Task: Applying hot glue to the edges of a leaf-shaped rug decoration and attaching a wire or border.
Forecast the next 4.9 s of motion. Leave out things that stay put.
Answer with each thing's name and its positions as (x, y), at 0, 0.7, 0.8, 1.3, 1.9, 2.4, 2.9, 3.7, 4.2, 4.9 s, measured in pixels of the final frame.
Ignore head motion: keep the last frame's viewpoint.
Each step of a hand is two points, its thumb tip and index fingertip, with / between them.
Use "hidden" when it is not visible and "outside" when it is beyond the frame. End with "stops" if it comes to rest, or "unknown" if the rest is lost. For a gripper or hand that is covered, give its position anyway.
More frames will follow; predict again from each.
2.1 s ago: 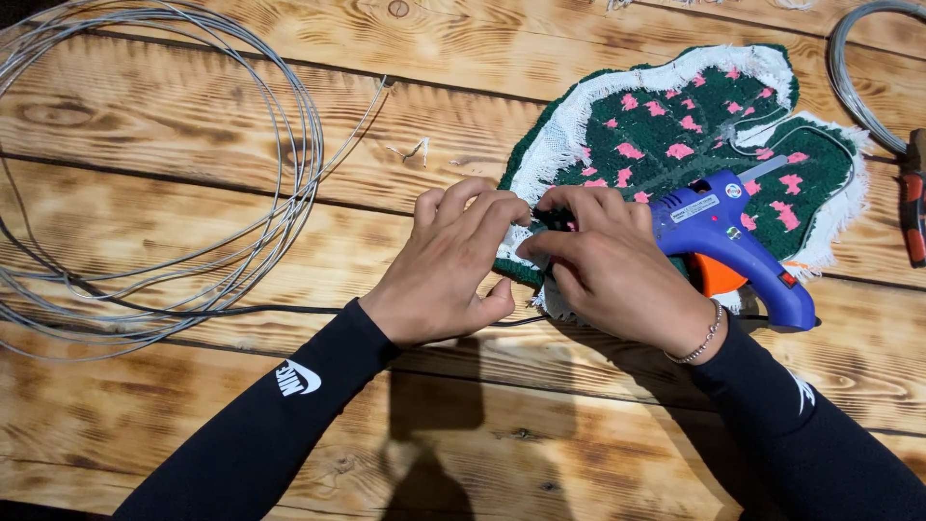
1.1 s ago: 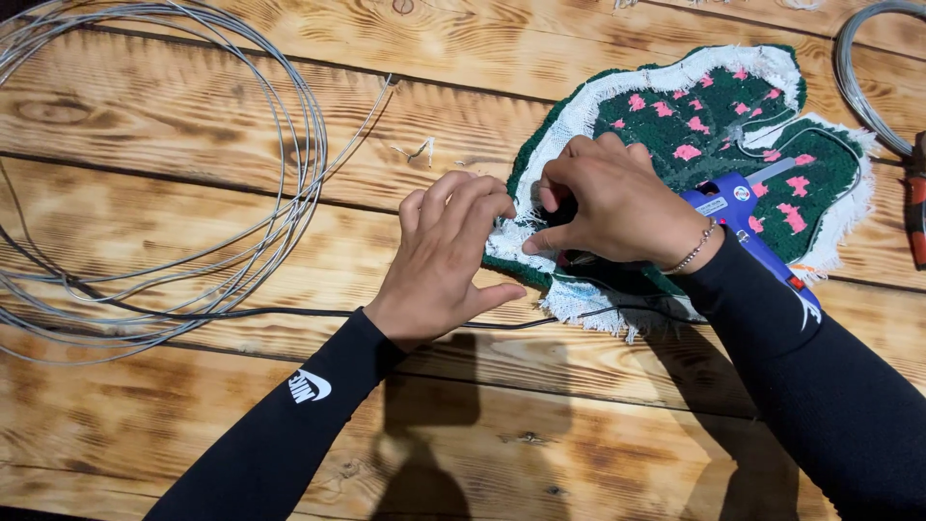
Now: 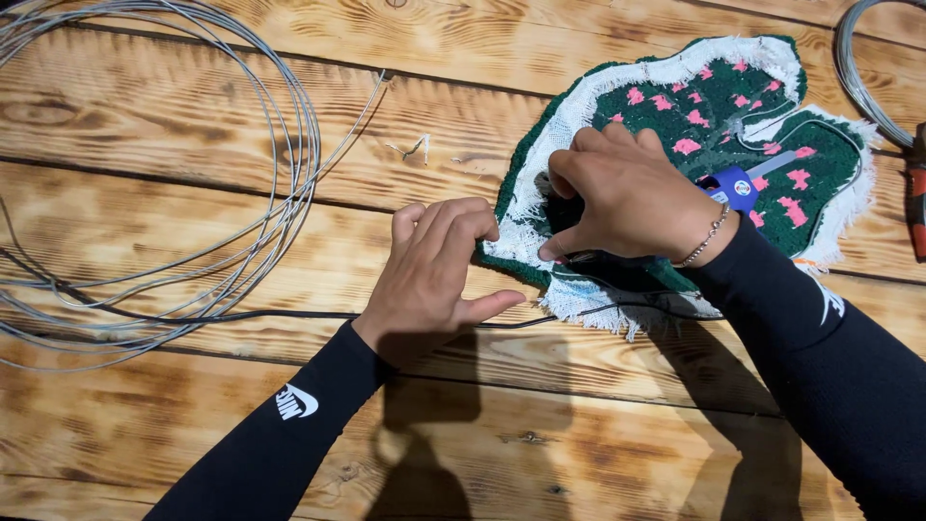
green and pink leaf-shaped rug piece: (692, 164) (693, 165) (690, 165) (694, 165) (697, 166) (696, 164) (699, 164) (663, 176) stops
left hand: (522, 302)/(491, 228) (518, 302)/(488, 224) (517, 300)/(486, 223) (517, 299)/(487, 225) (514, 301)/(487, 227) (516, 298)/(490, 225) (517, 298)/(486, 225) (499, 164)/(490, 183) (563, 155)/(553, 154) (629, 141)/(634, 123)
right hand: (545, 262)/(570, 201) (544, 265)/(562, 197) (539, 269)/(556, 203) (530, 266)/(556, 202) (535, 263)/(568, 199) (530, 269)/(545, 200) (544, 267)/(558, 200) (650, 125)/(661, 162) (697, 138)/(696, 127) (664, 129)/(637, 110)

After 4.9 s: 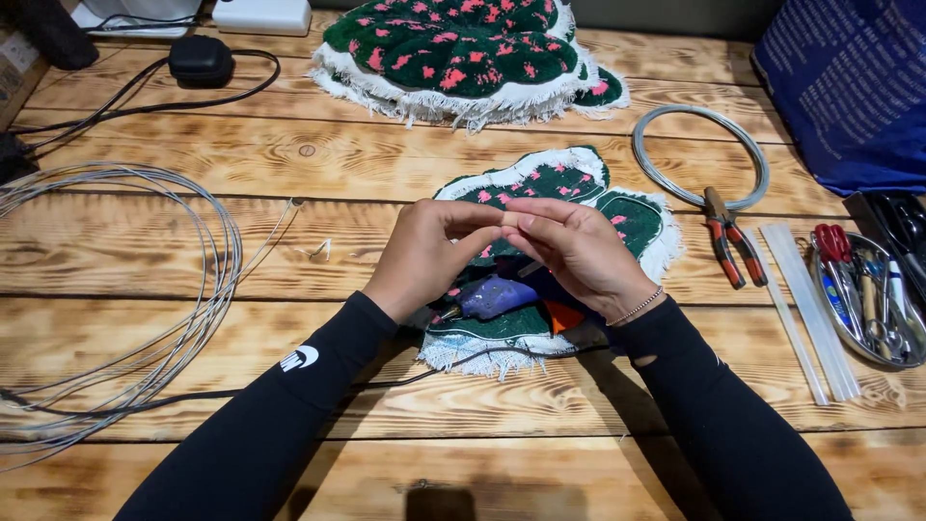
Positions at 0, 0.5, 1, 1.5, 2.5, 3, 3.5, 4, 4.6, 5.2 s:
blue hot glue gun: (518, 292) (518, 292) (518, 292) (518, 292) (538, 284) (536, 287) (531, 289) (501, 267) (444, 253) (436, 260)
green and pink leaf-shaped rug piece: (543, 260) (543, 260) (543, 260) (543, 260) (543, 260) (509, 253) (511, 257) (487, 257) (460, 258) (456, 260)
left hand: (498, 231)/(501, 217) (442, 204)/(448, 201) (378, 207)/(372, 217) (340, 202)/(334, 224) (331, 268)/(328, 263) (423, 359)/(395, 372) (432, 365)/(405, 369) (388, 349)/(360, 349) (356, 337)/(324, 342) (356, 336)/(322, 338)
right hand: (528, 218)/(510, 207) (482, 200)/(456, 192) (429, 198)/(419, 202) (435, 205)/(434, 202) (578, 302)/(588, 293) (583, 308)/(582, 301) (573, 313)/(586, 294) (546, 289)/(550, 282) (502, 273)/(480, 270) (489, 264)/(481, 283)

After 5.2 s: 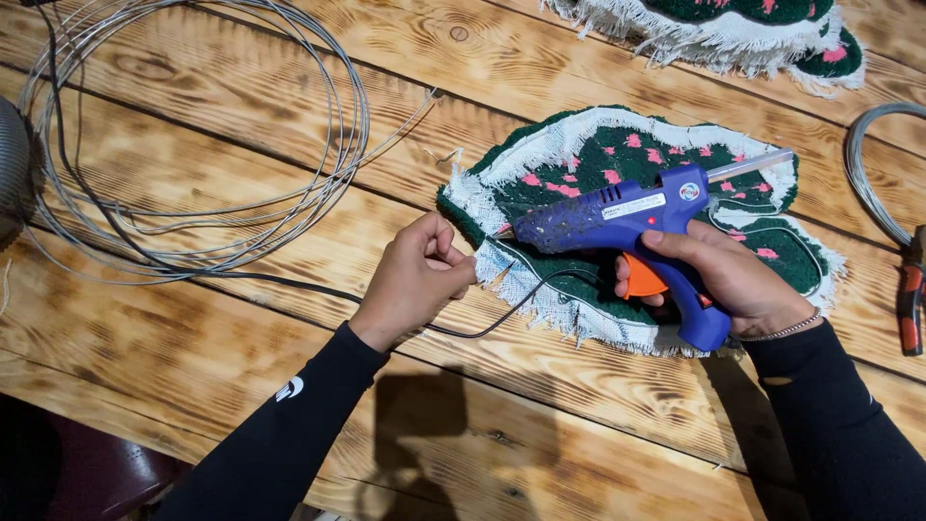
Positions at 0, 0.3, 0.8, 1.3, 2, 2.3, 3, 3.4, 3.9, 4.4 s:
blue hot glue gun: (634, 217) (631, 218) (639, 224) (651, 229) (651, 224) (633, 215) (654, 228) (665, 235) (686, 245) (698, 284)
left hand: (476, 263)/(443, 253) (477, 263)/(443, 255) (477, 261)/(443, 254) (474, 259)/(442, 251) (475, 260)/(444, 252) (477, 265)/(446, 255) (473, 260)/(455, 257) (454, 264)/(461, 249) (480, 281)/(481, 265) (508, 254)/(505, 242)
right hand: (649, 235)/(626, 252) (647, 235)/(627, 257) (654, 241)/(636, 258) (666, 247)/(649, 262) (665, 241)/(646, 257) (651, 231)/(632, 246) (669, 245)/(651, 261) (675, 254)/(646, 258) (695, 256)/(663, 266) (696, 247)/(711, 241)

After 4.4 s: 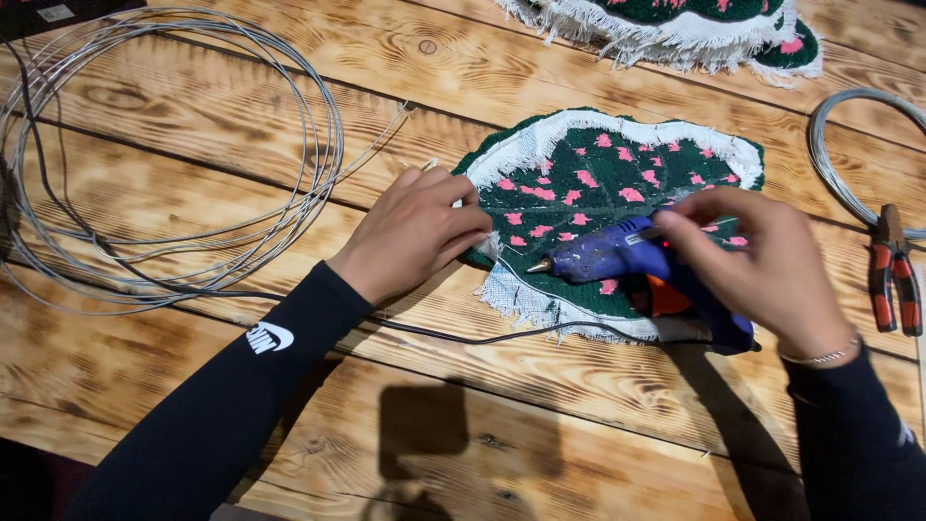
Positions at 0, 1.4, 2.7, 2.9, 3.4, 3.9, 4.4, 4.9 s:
left hand: (485, 243)/(482, 232) (471, 276)/(473, 245) (468, 261)/(440, 249) (470, 260)/(444, 249) (469, 257)/(443, 249) stops
right hand: (661, 226)/(676, 220) (511, 269)/(506, 260) (498, 257)/(512, 245) (493, 249)/(510, 239) (490, 246)/(508, 236) (494, 246)/(514, 236) (486, 251)/(511, 241) (487, 244)/(501, 238)

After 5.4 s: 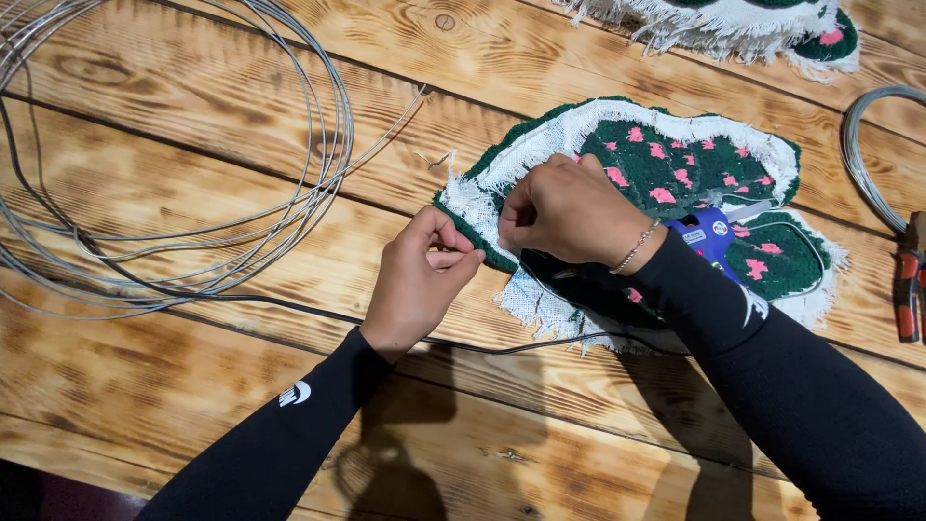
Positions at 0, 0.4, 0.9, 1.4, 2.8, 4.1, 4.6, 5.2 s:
green and pink leaf-shaped rug piece: (642, 217) (643, 217) (644, 214) (640, 217) (644, 220) (677, 235) stops
left hand: (482, 254)/(457, 247) (485, 259)/(459, 252) (487, 261)/(460, 253) (487, 263)/(460, 255) (488, 258)/(454, 253) (483, 220)/(469, 212) (503, 173)/(504, 171) (511, 159)/(514, 144)
right hand: (506, 245)/(518, 238) (508, 249)/(517, 243) (514, 257)/(517, 245) (519, 250)/(518, 243) (501, 244)/(522, 236) (590, 152)/(605, 179) (539, 168)/(522, 165) (553, 125)/(540, 159)

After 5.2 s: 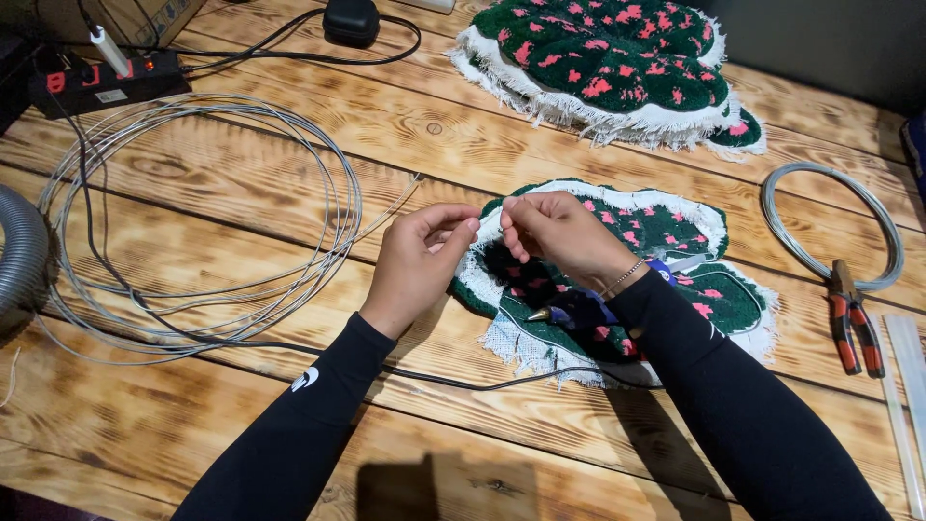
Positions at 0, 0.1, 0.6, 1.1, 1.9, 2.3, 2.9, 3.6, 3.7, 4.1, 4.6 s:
blue hot glue gun: (593, 311) (593, 311) (593, 311) (593, 311) (593, 311) (593, 311) (593, 311) (593, 311) (593, 311) (593, 311) (624, 305)
green and pink leaf-shaped rug piece: (615, 278) (615, 278) (615, 278) (615, 278) (615, 278) (615, 278) (615, 278) (615, 278) (615, 278) (615, 278) (595, 286)
left hand: (475, 228)/(479, 216) (478, 230)/(480, 214) (425, 235)/(425, 255) (463, 288)/(455, 279) (445, 195)/(446, 193) (437, 194)/(428, 192) (454, 177)/(458, 173) (442, 189)/(421, 215) (430, 196)/(419, 194) (438, 237)/(407, 247) (494, 340)/(465, 335)
right hand: (510, 201)/(503, 228) (508, 215)/(499, 229) (453, 203)/(482, 217) (463, 207)/(453, 197) (474, 186)/(461, 183) (474, 174)/(461, 168) (463, 169)/(458, 173) (502, 189)/(505, 178) (507, 189)/(512, 185) (630, 273)/(635, 268) (673, 341)/(670, 312)

